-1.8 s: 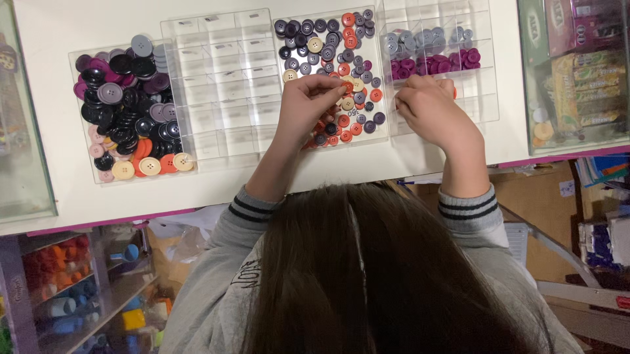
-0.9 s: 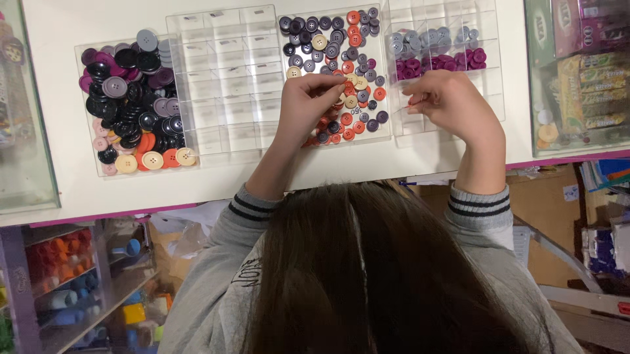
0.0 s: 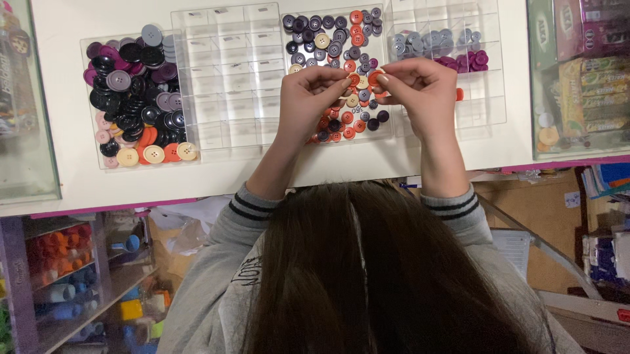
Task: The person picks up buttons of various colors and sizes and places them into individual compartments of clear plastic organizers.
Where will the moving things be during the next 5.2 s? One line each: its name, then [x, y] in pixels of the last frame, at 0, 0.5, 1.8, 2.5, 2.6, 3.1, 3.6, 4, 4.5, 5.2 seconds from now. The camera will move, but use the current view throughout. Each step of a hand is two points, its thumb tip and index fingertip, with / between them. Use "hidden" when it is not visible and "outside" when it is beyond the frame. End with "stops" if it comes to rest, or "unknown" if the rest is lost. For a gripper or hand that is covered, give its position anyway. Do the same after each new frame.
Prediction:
small orange button: [353, 80] [357, 78] [412, 137] [356, 75] [348, 70] [351, 69] [395, 77] [430, 98] [486, 86] [469, 95]
large orange button: hidden hidden [445, 94] [375, 71] [368, 70] [380, 69] [452, 94] hidden hidden hidden
left hand: [349, 82]/[346, 75] [352, 82]/[349, 74] [408, 133]/[410, 131] [351, 76]/[352, 70] [342, 74]/[342, 68] [349, 71]/[347, 66] [397, 75]/[394, 71] [433, 95]/[433, 91] [434, 87]/[435, 81] [336, 73]/[329, 68]
right hand: [378, 78]/[383, 70] [375, 77]/[381, 71] [454, 94]/[461, 85] [382, 69]/[398, 71] [375, 68]/[391, 70] [386, 67]/[402, 69] [458, 83]/[463, 79] [450, 94]/[458, 88] [495, 83]/[498, 86] [377, 114]/[379, 106]

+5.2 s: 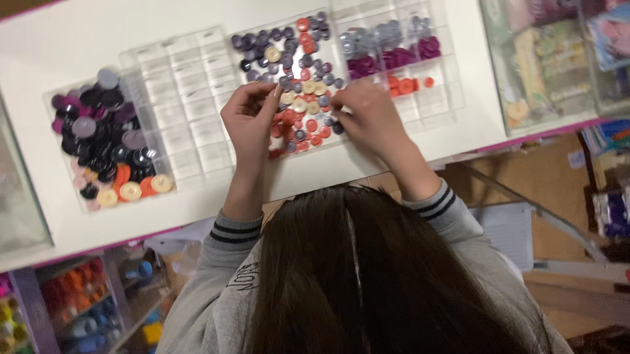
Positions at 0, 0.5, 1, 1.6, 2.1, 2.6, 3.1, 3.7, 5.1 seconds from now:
orange rimmed button: hidden hidden [286, 108] [286, 94] [289, 95] [287, 93] [288, 99] [286, 98] [298, 96]
medium orange button: hidden hidden hidden [360, 100] [360, 100] [360, 100] [358, 103] [345, 95] [342, 87]
left hand: [280, 88]/[273, 84] [240, 107]/[234, 103] [279, 112]/[282, 109] [279, 95]/[282, 94] [281, 96]/[283, 93] [281, 94]/[283, 95] [280, 98]/[284, 99] [279, 99]/[283, 102] [289, 97]/[294, 99]
right hand: [335, 118]/[334, 110] [311, 131]/[310, 122] [293, 110]/[296, 100] [362, 93]/[362, 88] [367, 96]/[361, 94] [363, 98]/[357, 98] [365, 103]/[362, 105] [343, 93]/[342, 89] [343, 85]/[344, 82]

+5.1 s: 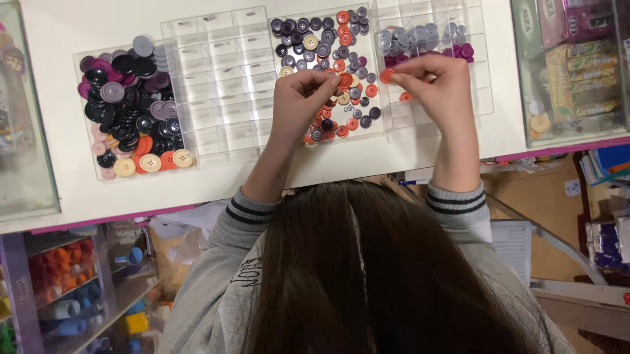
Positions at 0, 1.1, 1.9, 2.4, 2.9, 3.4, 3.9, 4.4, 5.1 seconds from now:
orange round button: hidden hidden [344, 97] [353, 97] [349, 92] [349, 93] [349, 94] [342, 91] [332, 65]
orange round button: hidden hidden hidden hidden hidden hidden hidden [401, 86] [349, 62]
left hand: [337, 79]/[340, 83] [355, 120]/[350, 116] [340, 93]/[341, 97] [346, 93]/[348, 93] [343, 88]/[344, 94] [343, 90]/[344, 95] [344, 90]/[344, 97] [334, 89]/[337, 95] [326, 66]/[328, 66]
right hand: [388, 75]/[389, 71] [386, 81]/[385, 81] [348, 98]/[346, 101] [357, 99]/[360, 96] [418, 89]/[408, 94] [407, 90]/[402, 89] [400, 96]/[389, 92] [407, 81]/[414, 80] [354, 58]/[371, 59]

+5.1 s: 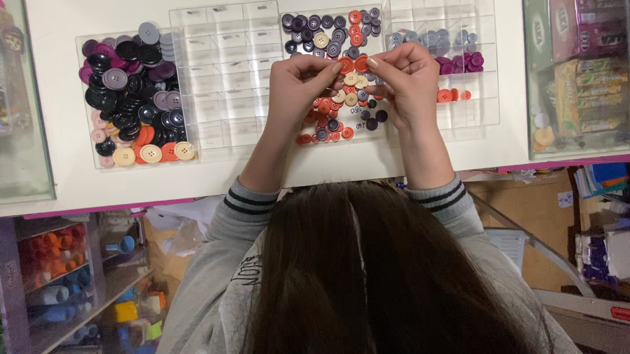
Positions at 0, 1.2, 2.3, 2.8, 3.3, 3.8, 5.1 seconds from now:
orange round button: [345, 66] [402, 99] hidden hidden hidden hidden hidden
orange round button: [362, 64] [411, 92] hidden hidden hidden hidden hidden
left hand: [339, 67]/[341, 66] [402, 95]/[401, 99] [345, 130]/[341, 127] [343, 133]/[337, 128] [340, 113]/[339, 107] [355, 91]/[356, 93] [350, 86]/[349, 93]
right hand: [368, 60]/[385, 62] [414, 92]/[418, 88] [391, 85]/[392, 89] [374, 97]/[372, 94] [353, 115]/[350, 111] [368, 92]/[360, 97] [406, 101]/[398, 93]

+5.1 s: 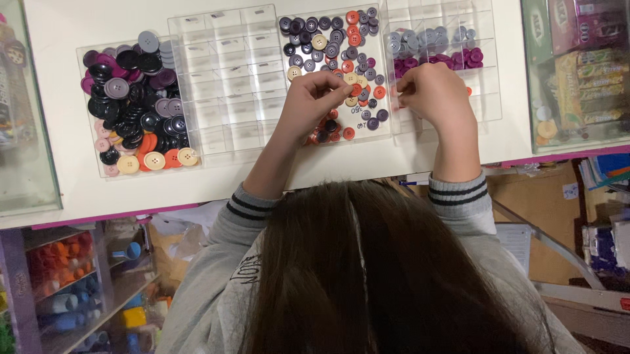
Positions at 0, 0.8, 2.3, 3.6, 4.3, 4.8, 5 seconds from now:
orange four-hole button: hidden hidden hidden [368, 84] [411, 89] stops
left hand: [351, 87]/[349, 95] [347, 85]/[345, 94] [343, 88]/[337, 80] [299, 52]/[351, 76] [349, 85]/[349, 74] [358, 81]/[355, 76] [355, 84]/[353, 76]
right hand: [407, 100]/[399, 92] [424, 98]/[416, 102] [415, 95]/[414, 96] [366, 93]/[389, 57] [421, 78]/[422, 80] [450, 90]/[447, 82] [448, 91]/[448, 84]

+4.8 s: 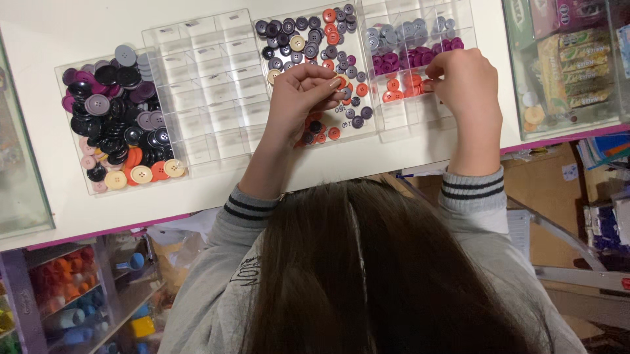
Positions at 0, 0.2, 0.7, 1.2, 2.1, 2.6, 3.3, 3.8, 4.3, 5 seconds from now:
orange four-hole button: [340, 84] [337, 84] [331, 85] [325, 86] [357, 91] [363, 92] [393, 86] hidden hidden hidden
large orange button: hidden [426, 85] [407, 65] [339, 82] [370, 88] [432, 73] hidden hidden hidden hidden
left hand: [337, 81]/[334, 77] [334, 84]/[332, 77] [322, 78]/[325, 72] [300, 66]/[328, 72] [331, 72]/[361, 80] [339, 73]/[369, 80] [339, 73]/[376, 84] [281, 67]/[329, 73] [257, 84]/[280, 76] [298, 108]/[300, 101]
right hand: [434, 83]/[430, 75] [432, 84]/[431, 76] [409, 62]/[408, 59] [339, 77]/[345, 72] [375, 82]/[381, 73] [433, 70]/[435, 66] [392, 92]/[399, 84] [451, 64]/[451, 61] [317, 124]/[312, 117] [306, 109]/[307, 100]

